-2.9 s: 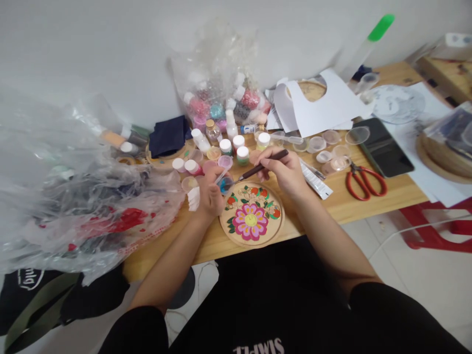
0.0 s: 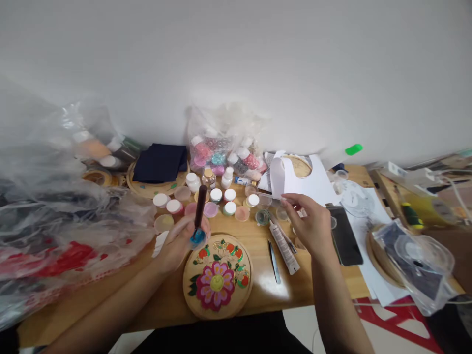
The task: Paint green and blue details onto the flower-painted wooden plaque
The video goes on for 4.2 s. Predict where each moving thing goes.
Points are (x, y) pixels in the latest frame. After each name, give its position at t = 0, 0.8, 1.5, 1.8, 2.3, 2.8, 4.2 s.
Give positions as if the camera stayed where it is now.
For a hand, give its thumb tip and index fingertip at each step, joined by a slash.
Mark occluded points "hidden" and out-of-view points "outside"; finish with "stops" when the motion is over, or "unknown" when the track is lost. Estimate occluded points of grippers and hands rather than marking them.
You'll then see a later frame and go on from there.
palette knife with dark wooden handle: (199, 212) (197, 211) (197, 211) (194, 207) (198, 212) (186, 214) (179, 217)
small lidded cup of blue paint: (198, 236) (183, 246) (183, 247) (183, 243) (190, 246) (184, 251) (180, 255)
clear plastic pipette: (277, 201) (242, 260) (241, 268) (296, 227) (281, 214) (273, 213) hidden
left hand: (194, 224)/(202, 235) (178, 232)/(201, 235) (180, 232)/(201, 236) (179, 228)/(199, 232) (187, 237)/(201, 238) (182, 243)/(192, 240) (172, 246)/(192, 240)
right hand: (282, 201)/(279, 199) (275, 278)/(269, 274) (271, 279)/(267, 278) (314, 245)/(320, 237) (290, 226)/(291, 217) (281, 222)/(276, 217) (313, 194)/(301, 198)

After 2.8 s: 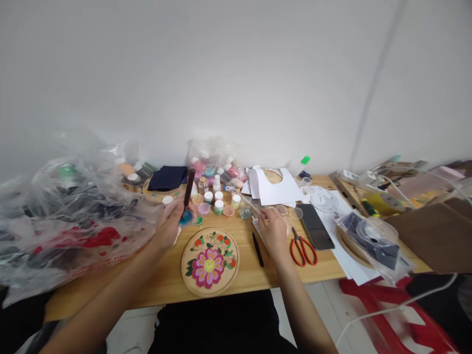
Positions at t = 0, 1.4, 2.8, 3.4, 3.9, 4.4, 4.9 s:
palette knife with dark wooden handle: (188, 192) (184, 194) (198, 204) (197, 207) (199, 205) (201, 208) (224, 213)
small lidded cup of blue paint: (186, 215) (183, 219) (192, 233) (194, 233) (199, 232) (200, 236) (217, 243)
clear plastic pipette: (254, 207) hidden hidden hidden (282, 232) (279, 236) hidden
left hand: (186, 202)/(191, 215) (180, 206)/(191, 215) (192, 217)/(200, 229) (193, 218)/(198, 231) (198, 218)/(201, 228) (200, 219)/(201, 230) (220, 227)/(223, 236)
right hand: (261, 215)/(258, 212) (277, 187)/(272, 193) (255, 214)/(258, 218) (251, 215)/(251, 217) (286, 243)/(285, 246) (287, 251)/(286, 253) (241, 228)/(240, 206)

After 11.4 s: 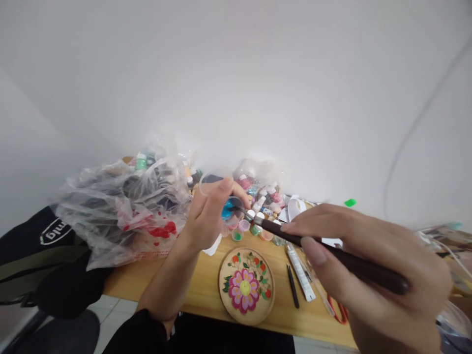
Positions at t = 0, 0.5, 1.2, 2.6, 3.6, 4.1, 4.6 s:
palette knife with dark wooden handle: (296, 240) (287, 241) (296, 239) (286, 290) (310, 313) (306, 309) (307, 310)
small lidded cup of blue paint: (231, 209) (232, 210) (240, 209) (245, 270) (214, 279) stops
left hand: (236, 173)/(250, 212) (235, 172)/(251, 211) (245, 172)/(257, 212) (243, 244)/(250, 272) (208, 257)/(218, 279) stops
right hand: (298, 236)/(289, 242) (291, 243)/(280, 242) (307, 243)/(303, 236) (294, 292)/(290, 288) (315, 314)/(314, 310) (311, 313)/(308, 309) (312, 311)/(308, 309)

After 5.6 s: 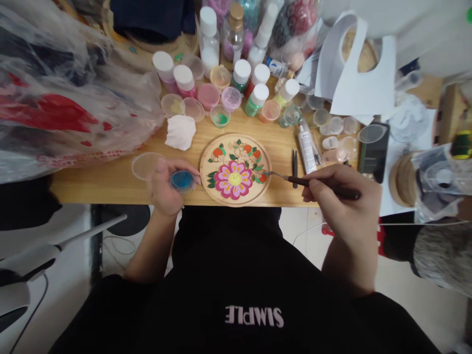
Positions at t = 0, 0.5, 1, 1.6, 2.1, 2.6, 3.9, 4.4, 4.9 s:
palette knife with dark wooden handle: (307, 183) (304, 180) (307, 181) (304, 182) (306, 179) (305, 178) (308, 172) (301, 165) (295, 161)
left hand: (150, 154)/(198, 177) (147, 154)/(198, 177) (141, 155)/(198, 176) (147, 155)/(199, 175) (144, 155)/(199, 176) (147, 155)/(201, 176) (145, 155)/(200, 178) (145, 154)/(199, 178) (140, 155)/(197, 177)
right hand: (310, 182)/(304, 183) (304, 182)/(300, 181) (309, 184)/(302, 184) (303, 186)/(297, 184) (307, 181)/(300, 180) (304, 179)/(300, 180) (310, 173)/(303, 170) (298, 166)/(293, 167) (295, 162)/(290, 163)

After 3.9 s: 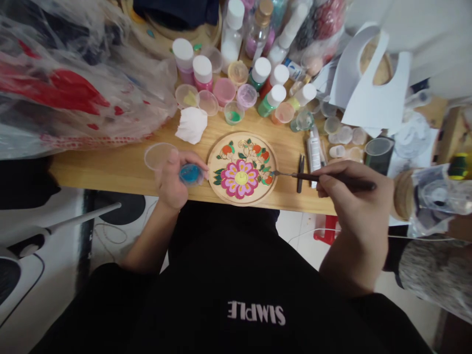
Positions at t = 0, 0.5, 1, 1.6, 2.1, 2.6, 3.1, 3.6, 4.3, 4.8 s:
palette knife with dark wooden handle: (317, 178) (312, 171) (307, 166) (309, 168) (309, 169) (320, 179) (317, 179) (318, 179) (318, 179) (307, 183)
small lidded cup of blue paint: (190, 173) (190, 173) (188, 173) (189, 172) (190, 173) (190, 172) (191, 173) (190, 173) (190, 174) (206, 172)
left hand: (160, 145)/(209, 174) (160, 144)/(209, 173) (155, 144)/(206, 173) (158, 144)/(206, 174) (147, 149)/(208, 174) (151, 150)/(207, 173) (155, 148)/(208, 173) (148, 149)/(208, 174) (151, 148)/(205, 175) (190, 141)/(226, 173)
right hand: (319, 179)/(314, 176) (309, 171)/(305, 173) (307, 167)/(301, 168) (308, 169)/(302, 169) (308, 169)/(301, 170) (321, 179)/(313, 178) (318, 179)/(311, 178) (319, 179)/(312, 176) (322, 178)/(314, 176) unknown

